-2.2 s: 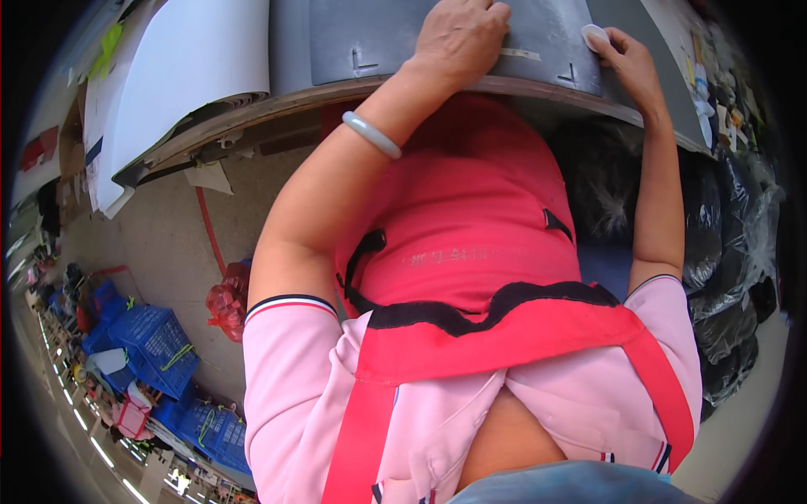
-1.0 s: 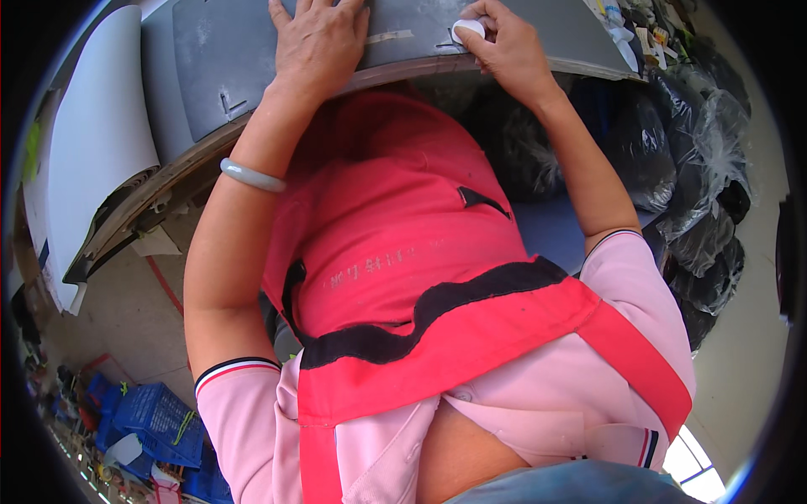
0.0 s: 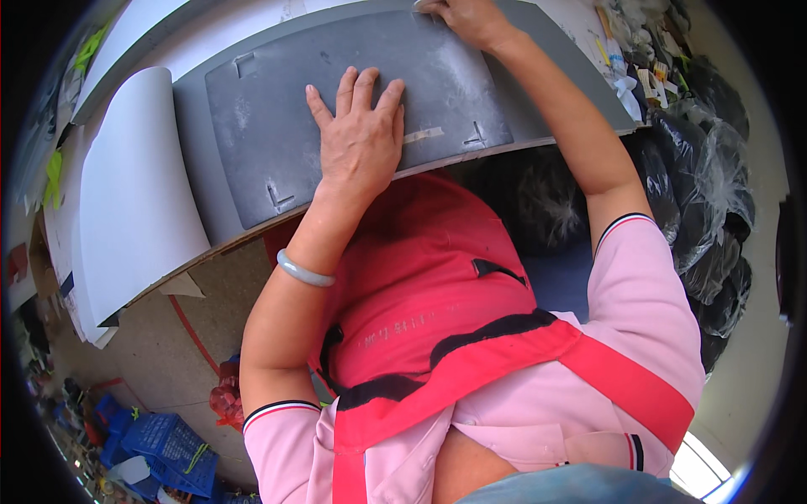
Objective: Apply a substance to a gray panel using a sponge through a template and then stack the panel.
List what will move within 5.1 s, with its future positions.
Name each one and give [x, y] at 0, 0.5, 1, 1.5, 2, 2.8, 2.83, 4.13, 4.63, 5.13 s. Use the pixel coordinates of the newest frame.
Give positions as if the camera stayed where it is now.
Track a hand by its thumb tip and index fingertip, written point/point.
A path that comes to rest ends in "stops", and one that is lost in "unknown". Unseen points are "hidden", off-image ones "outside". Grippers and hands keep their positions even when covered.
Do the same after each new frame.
small white round sponge: [424, 5] [439, 8] [252, 43] [256, 49] [262, 69] [280, 174] [280, 179] [486, 22] hidden hidden
dark gray slotted template: [357, 98] [357, 98] [357, 98] [357, 98] [357, 98] [357, 98] [357, 98] [356, 83] [354, 69] [355, 76]
gray panel with white backing: [199, 151] [199, 151] [199, 151] [199, 151] [199, 151] [199, 151] [199, 151] [199, 151] [370, 140] [381, 136]
left hand: [397, 109]/[397, 84] [397, 107]/[396, 81] [406, 109]/[401, 79] [410, 106]/[403, 77] [410, 102]/[403, 75] [423, 91]/[406, 55] [422, 91]/[407, 55] [399, 101]/[391, 83] [375, 176]/[372, 152] [365, 163]/[372, 142]
right hand: [425, 3]/[429, 7] [432, 1]/outside [246, 45]/[257, 42] [248, 40]/[256, 35] [259, 62]/[265, 63] [281, 181]/[281, 167] [277, 187]/[279, 174] [488, 21]/[484, 21] [460, 8]/[458, 17] [465, 11]/[454, 12]

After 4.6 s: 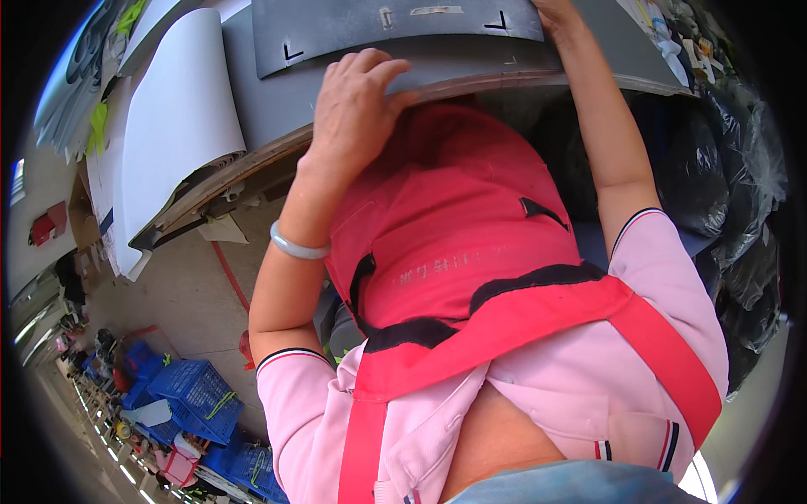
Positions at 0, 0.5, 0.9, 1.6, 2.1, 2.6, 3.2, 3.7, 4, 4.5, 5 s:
small white round sponge: hidden hidden hidden outside outside hidden hidden hidden hidden outside [520, 30]
dark gray slotted template: [397, 13] [399, 20] outside outside [411, 15] [403, 36] [404, 48] [402, 40] [401, 38] [360, 54] [360, 54]
gray panel with white backing: [410, 63] [422, 62] [386, 48] [153, 129] [190, 122] [181, 116] stops
left hand: [413, 89]/[409, 67] [404, 81]/[411, 63] [536, 29]/[535, 16] [102, 206]/[105, 210] [120, 224]/[118, 247] [337, 101]/[323, 87] [338, 109]/[329, 102] [336, 110]/[329, 105] [336, 110]/[328, 105] [435, 52]/[429, 45] [444, 33]/[442, 16]
right hand: outside outside outside outside outside outside outside/[520, 1] outside outside outside [525, 31]/[522, 32]

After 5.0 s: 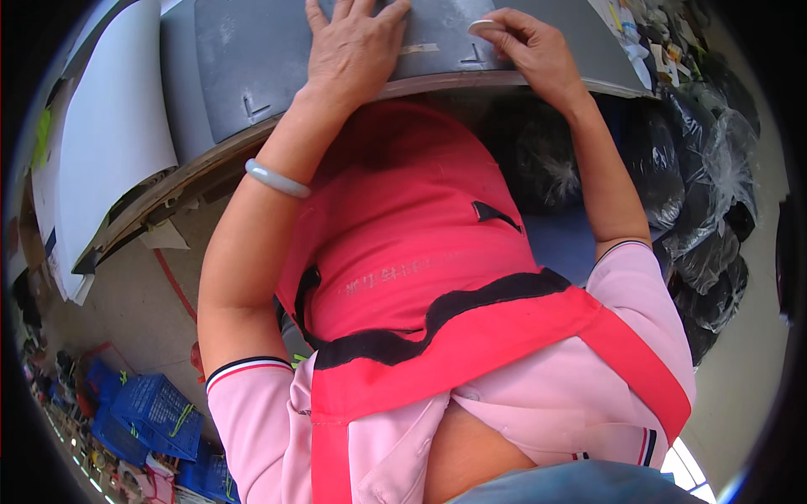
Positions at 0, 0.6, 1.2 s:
small white round sponge: [484, 26] [488, 44] outside
right hand: [490, 28]/[486, 28] [484, 50]/[486, 46] outside

